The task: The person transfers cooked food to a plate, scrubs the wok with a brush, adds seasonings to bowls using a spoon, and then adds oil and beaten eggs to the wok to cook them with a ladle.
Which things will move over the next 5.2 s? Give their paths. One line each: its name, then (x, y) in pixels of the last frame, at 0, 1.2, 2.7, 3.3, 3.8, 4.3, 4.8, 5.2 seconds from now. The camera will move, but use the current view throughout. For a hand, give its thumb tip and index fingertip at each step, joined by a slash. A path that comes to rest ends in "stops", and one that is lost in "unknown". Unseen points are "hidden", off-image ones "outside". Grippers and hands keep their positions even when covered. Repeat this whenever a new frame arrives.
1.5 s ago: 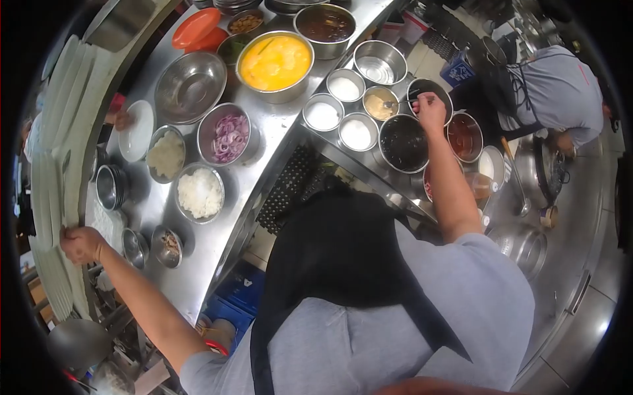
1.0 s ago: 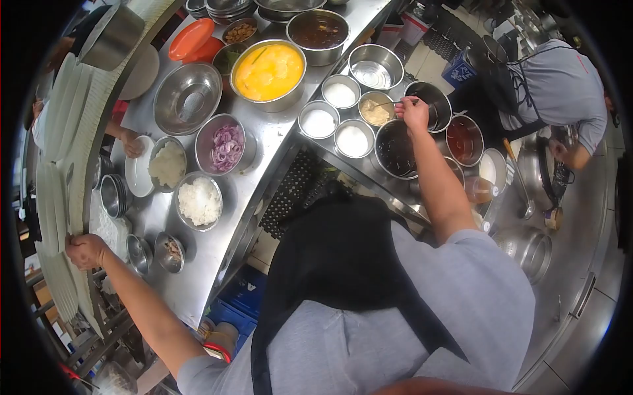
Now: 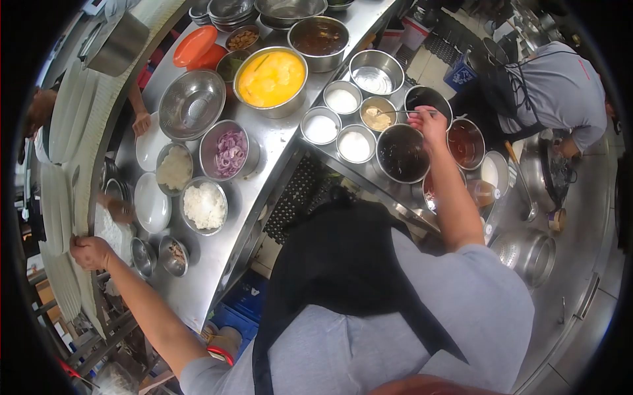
small metal spoon: (396, 112) hidden (341, 138) stops
left hand: (81, 241)/(75, 238) (78, 242)/(75, 240) (83, 246)/(78, 245) (296, 320)/(294, 317) (289, 331)/(287, 327) (312, 346)/(311, 344) (274, 334)/(271, 328) (263, 323)/(262, 317)
right hand: (420, 108)/(416, 108) (195, 182)/(191, 181) (362, 145)/(355, 123) (320, 202)/(299, 194) (305, 267)/(298, 260) (338, 229)/(332, 224) (370, 272)/(365, 263) (388, 280)/(386, 273)

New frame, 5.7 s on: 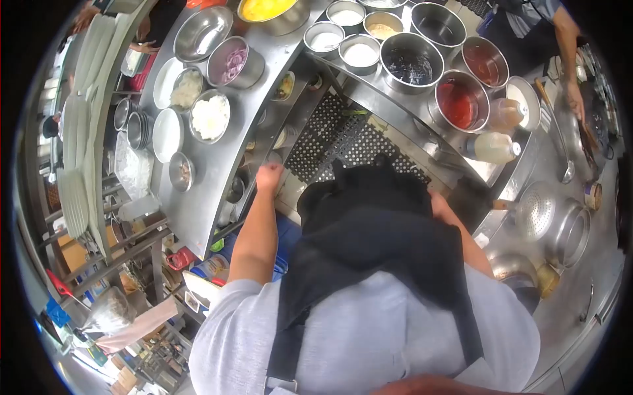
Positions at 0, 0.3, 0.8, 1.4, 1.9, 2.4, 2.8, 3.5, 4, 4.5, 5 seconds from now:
small brown food piece: hidden hidden hidden hidden hidden hidden hidden hidden hidden (373, 135) outside
left hand: (281, 167)/(277, 166) (286, 119)/(277, 119) (289, 92)/(282, 98) (289, 91)/(283, 96) (289, 92)/(283, 96) (290, 87)/(285, 89) (292, 85)/(287, 87) (294, 83)/(290, 84) (301, 91)/(297, 92) (376, 144)/(373, 136) outside
right hand: (422, 196)/(420, 194) (412, 210)/(416, 207) (394, 221)/(399, 222) (387, 230)/(392, 230) (390, 240)/(392, 240) (392, 222)/(392, 219) (396, 230)/(397, 225) (399, 219)/(400, 214) (402, 213)/(404, 208) (395, 217)/(397, 214) (378, 279)/(384, 276)

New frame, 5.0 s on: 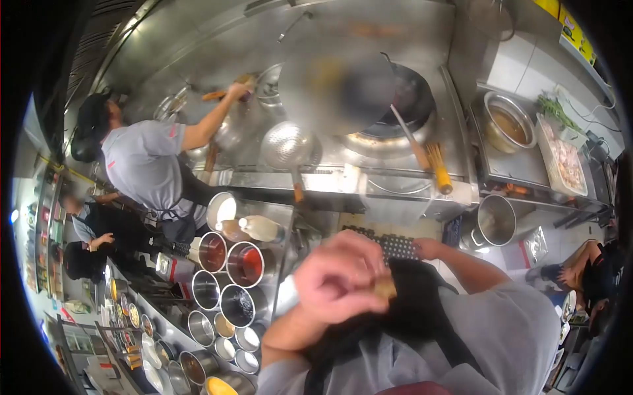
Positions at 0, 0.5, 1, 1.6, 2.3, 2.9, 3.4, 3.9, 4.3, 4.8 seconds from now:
steel ladle with wooden handle: (405, 129) (405, 129) (394, 106) (297, 79) (284, 84) (323, 112) (430, 173) (463, 175) (452, 155) (438, 147)
white cloth: (346, 180) (346, 180) (346, 180) (346, 180) (346, 180) (346, 180) (346, 180) (349, 172) (329, 146) (372, 121)
bamboo brush with yellow handle: (439, 170) (439, 170) (439, 170) (439, 170) (439, 170) (439, 170) (439, 170) (439, 170) (439, 170) (468, 111)
left hand: (385, 294)/(363, 278) (524, 167)/(526, 170) (359, 139)/(360, 134) (275, 131)/(275, 130) (283, 110)/(279, 108) (270, 114)/(271, 116) (330, 165)/(325, 159) (351, 176)/(342, 166) (338, 142)/(335, 136) (374, 111)/(376, 119)
right hand: (415, 252)/(411, 246) (461, 227)/(456, 221) (403, 134)/(401, 127) (295, 93)/(299, 84) (292, 81)/(288, 84) (357, 138)/(352, 119) (479, 212)/(473, 194) (472, 217)/(474, 204) (443, 167)/(452, 159) (457, 113)/(458, 110)

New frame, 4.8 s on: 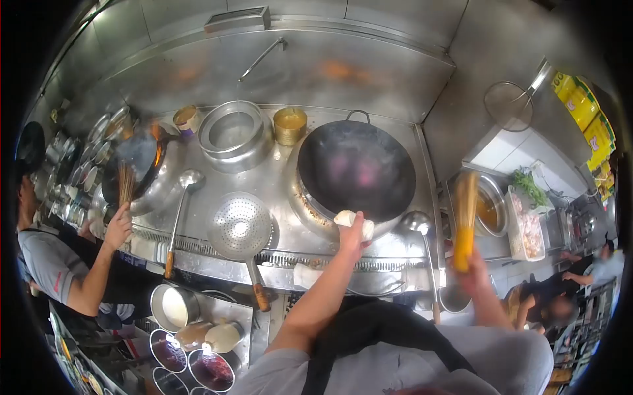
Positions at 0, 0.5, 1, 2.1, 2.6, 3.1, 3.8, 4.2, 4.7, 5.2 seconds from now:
steel ladle with wooden handle: (430, 267) (430, 267) (430, 267) (440, 263) (516, 247) (527, 251) (544, 260) (491, 249) (438, 252) (423, 232)
white cloth: (353, 223) (345, 219) (347, 219) (314, 266) (299, 266) (363, 262) (338, 287) (312, 282) (281, 321) (295, 337)
bamboo brush with yellow handle: (465, 222) (344, 152) (378, 147) (411, 261) stops
left hand: (359, 215)/(357, 220) (352, 217)/(338, 215) (356, 215)/(336, 218) (324, 267)/(316, 256) (312, 263)/(298, 256) (381, 269)/(357, 264) (351, 286)/(337, 272) (326, 285)/(302, 276) (289, 321)/(277, 310) (303, 336)/(295, 326)
right hand: (469, 253)/(464, 237) (345, 175)/(354, 156) (375, 166)/(381, 150) (431, 295)/(440, 291) (490, 293)/(498, 275) (507, 256)/(506, 246) (524, 248)/(524, 249) (472, 241)/(470, 240) (419, 265)/(415, 257) (408, 256)/(410, 233)

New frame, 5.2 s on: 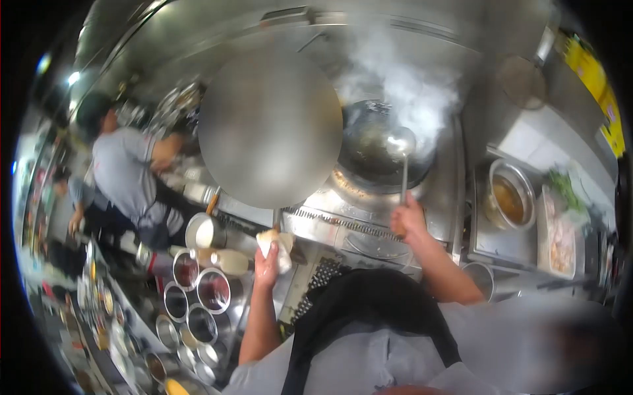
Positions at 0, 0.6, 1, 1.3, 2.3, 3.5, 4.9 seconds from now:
steel ladle with wooden handle: (405, 180) (404, 184) (410, 221) (378, 240) (386, 202) (398, 195) (398, 195)
white cloth: (275, 248) (275, 317) (247, 352) (231, 372) (257, 362) (338, 325) hidden
left hand: (278, 243)/(278, 238) (273, 314)/(270, 304) (246, 354)/(248, 346) (234, 377)/(229, 365) (262, 356)/(260, 355) (334, 337)/(335, 309) (363, 355)/(360, 353)
right hand: (398, 209)/(406, 191) (415, 202)/(415, 202) (407, 256)/(408, 245) (378, 296)/(381, 271) (395, 253)/(394, 222) (324, 338)/(328, 324) (343, 377)/(344, 368)

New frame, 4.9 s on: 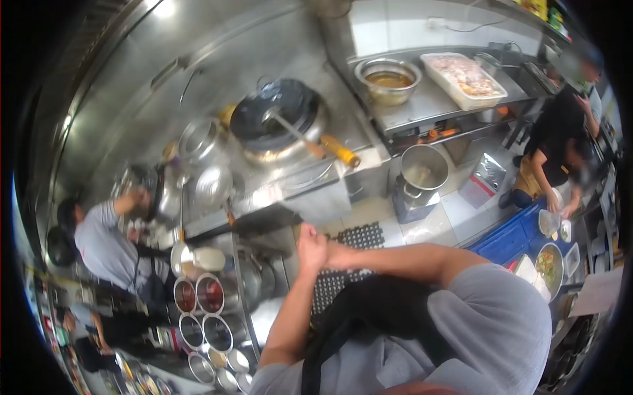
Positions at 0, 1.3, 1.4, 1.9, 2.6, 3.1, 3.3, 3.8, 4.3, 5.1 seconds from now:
steel ladle with wooden handle: (293, 131) (293, 131) (293, 131) (293, 131) (287, 125) (296, 135) (299, 137) (289, 115) (319, 88) (364, 70)
white cloth: hidden (280, 213) (283, 207) (320, 168) (253, 154) (261, 139) (263, 142) (261, 133) (303, 91) (342, 67)
large black wok: (275, 116) (275, 116) (275, 116) (275, 116) (275, 116) (275, 115) (276, 116) (273, 114) (296, 82) (319, 62)
left hand: (318, 233)/(314, 233) (271, 210)/(275, 207) (272, 206)/(276, 203) (309, 180)/(305, 171) (252, 146)/(258, 150) (258, 128)/(263, 131) (261, 136)/(265, 138) (259, 125)/(263, 126) (307, 83)/(305, 85) (343, 58)/(342, 62)
right hand: (316, 265)/(314, 258) (286, 216)/(287, 204) (291, 206)/(293, 196) (321, 147)/(315, 149) (282, 127)/(277, 116) (296, 150)/(301, 142) (300, 156)/(305, 149) (312, 118)/(310, 112) (369, 87)/(356, 81) (434, 84)/(418, 73)

